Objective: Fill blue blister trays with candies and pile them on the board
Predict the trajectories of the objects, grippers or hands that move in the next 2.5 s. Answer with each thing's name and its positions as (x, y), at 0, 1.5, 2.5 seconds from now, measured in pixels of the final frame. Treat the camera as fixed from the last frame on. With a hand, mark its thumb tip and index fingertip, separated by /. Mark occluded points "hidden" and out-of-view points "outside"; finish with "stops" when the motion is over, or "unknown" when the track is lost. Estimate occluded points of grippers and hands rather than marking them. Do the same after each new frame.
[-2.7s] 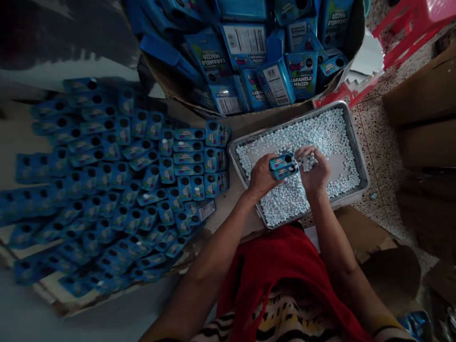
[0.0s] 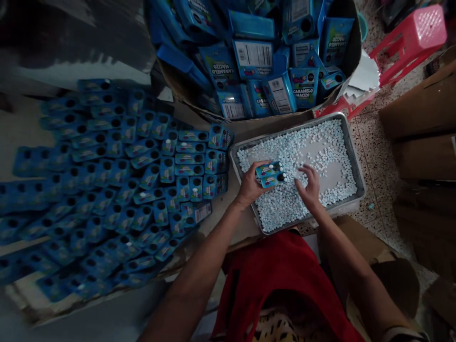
pair of blue candy containers: (269, 175) (271, 177) (260, 166)
left hand: (275, 183)/(267, 163) (278, 185)/(267, 168) (271, 176)/(254, 158)
right hand: (294, 179)/(295, 172) (308, 150)/(300, 156) (284, 187)/(286, 172)

